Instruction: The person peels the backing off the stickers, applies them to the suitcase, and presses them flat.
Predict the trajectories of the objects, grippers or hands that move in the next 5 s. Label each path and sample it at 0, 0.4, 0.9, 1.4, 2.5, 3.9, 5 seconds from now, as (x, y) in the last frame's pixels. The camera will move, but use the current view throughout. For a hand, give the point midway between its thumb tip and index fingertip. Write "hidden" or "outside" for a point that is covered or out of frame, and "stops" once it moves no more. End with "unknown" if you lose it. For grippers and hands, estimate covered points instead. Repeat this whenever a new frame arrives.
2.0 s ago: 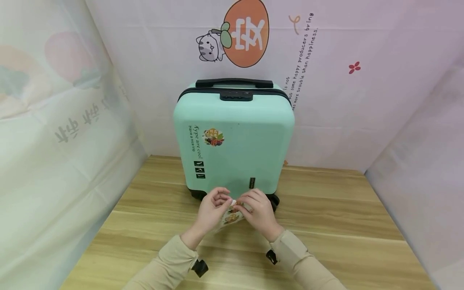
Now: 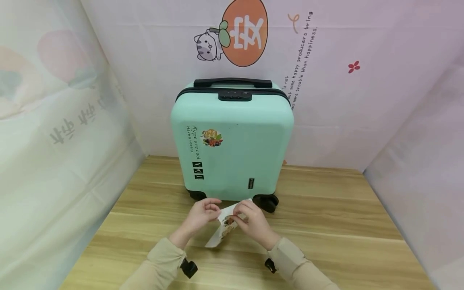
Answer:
white sticker backing sheet: (225, 224) (220, 230) (210, 219) (215, 218) (225, 232) (227, 235) (227, 235)
fruit and flower sticker: (229, 221) (232, 214) (235, 207) (244, 195) (252, 188) (243, 180) (249, 144)
left hand: (226, 207) (216, 218) (203, 223) (225, 223) (198, 228) (241, 178) (250, 144)
right hand: (236, 218) (240, 215) (244, 207) (256, 192) (265, 183) (252, 175) (259, 143)

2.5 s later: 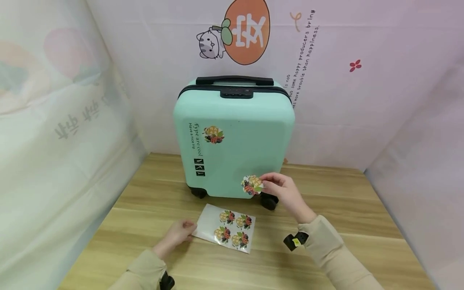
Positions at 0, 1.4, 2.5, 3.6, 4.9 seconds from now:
fruit and flower sticker: (252, 185) (243, 177) (250, 142) stops
left hand: (199, 224) (242, 175) (251, 141) stops
right hand: (266, 180) (253, 172) (260, 140) stops

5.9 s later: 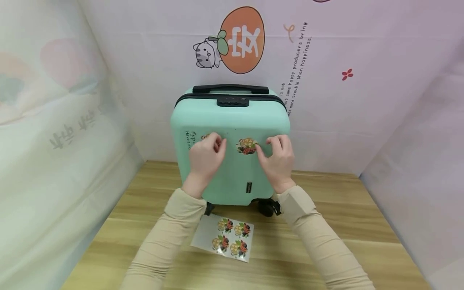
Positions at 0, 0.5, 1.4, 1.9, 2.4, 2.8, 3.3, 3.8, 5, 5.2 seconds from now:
left hand: (229, 141) (214, 121) stops
right hand: (267, 144) (250, 151) (241, 158) (246, 154) (248, 156) (240, 159) (242, 162) (251, 151) (237, 168) (238, 169)

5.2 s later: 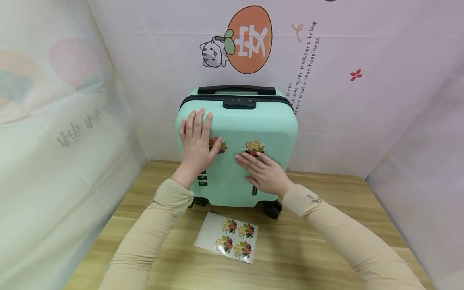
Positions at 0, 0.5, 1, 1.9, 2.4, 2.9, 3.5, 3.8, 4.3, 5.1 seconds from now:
right hand: (244, 170) (252, 159) (252, 163) (264, 162) (255, 161) (246, 165) (248, 165) (256, 165) (252, 165) (259, 178)

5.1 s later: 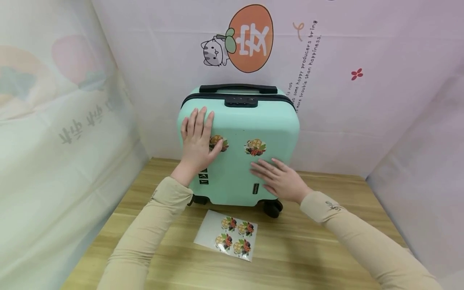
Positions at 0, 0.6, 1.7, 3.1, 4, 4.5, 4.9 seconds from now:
white sticker backing sheet: (227, 235) (227, 235) (227, 235) (231, 229) (230, 215) (232, 204) (237, 198)
fruit and flower sticker: (229, 224) (229, 224) (229, 224) (229, 216) (234, 204) (238, 196) (239, 190)
left hand: (222, 127) (223, 161) (234, 231) (225, 220) (226, 209) (232, 201) (235, 196)
right hand: (260, 176) (257, 187) (250, 242) (248, 243) (244, 204) (251, 194) (251, 190)

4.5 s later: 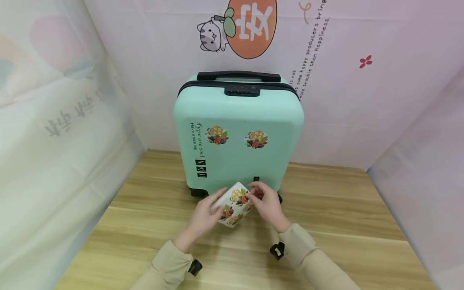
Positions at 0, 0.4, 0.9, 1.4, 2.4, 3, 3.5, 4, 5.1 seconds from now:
white sticker backing sheet: (234, 205) (238, 201) (238, 199) (243, 204) (240, 201) (239, 202) (236, 206) (238, 211) (230, 219)
fruit and flower sticker: (240, 197) (240, 192) (242, 190) (250, 192) (248, 187) (248, 192) (247, 197) (246, 200) (240, 207)
left hand: (231, 198) (235, 193) (238, 188) (245, 185) (243, 176) (246, 183) (246, 187) (244, 188) (229, 197)
right hand: (251, 190) (252, 186) (253, 185) (253, 185) (252, 181) (250, 186) (249, 192) (249, 194) (246, 206)

